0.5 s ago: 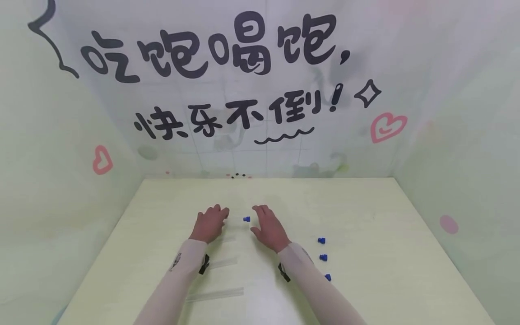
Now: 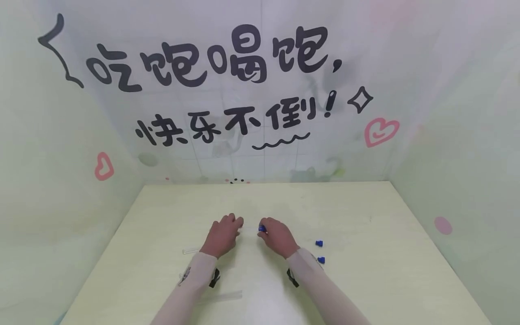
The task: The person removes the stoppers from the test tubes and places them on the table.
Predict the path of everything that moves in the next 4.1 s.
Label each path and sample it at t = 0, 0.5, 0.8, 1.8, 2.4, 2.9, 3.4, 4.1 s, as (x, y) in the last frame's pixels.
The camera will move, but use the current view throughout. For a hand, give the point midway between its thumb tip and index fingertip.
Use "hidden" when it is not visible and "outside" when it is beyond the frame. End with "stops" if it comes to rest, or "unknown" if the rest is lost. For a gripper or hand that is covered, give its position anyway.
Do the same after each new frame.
clear test tube: (240, 229) (247, 235) (247, 235) (249, 235) (252, 228) (245, 222) (228, 222) (217, 229)
blue stopper: (262, 228) (269, 234) (268, 232) (275, 235) (275, 226) (284, 219) (305, 217) (317, 226)
left hand: (232, 230) (238, 238) (239, 238) (247, 235) (247, 228) (242, 222) (225, 222) (210, 229)
right hand: (252, 232) (260, 236) (260, 232) (266, 240) (266, 228) (274, 219) (295, 219) (307, 227)

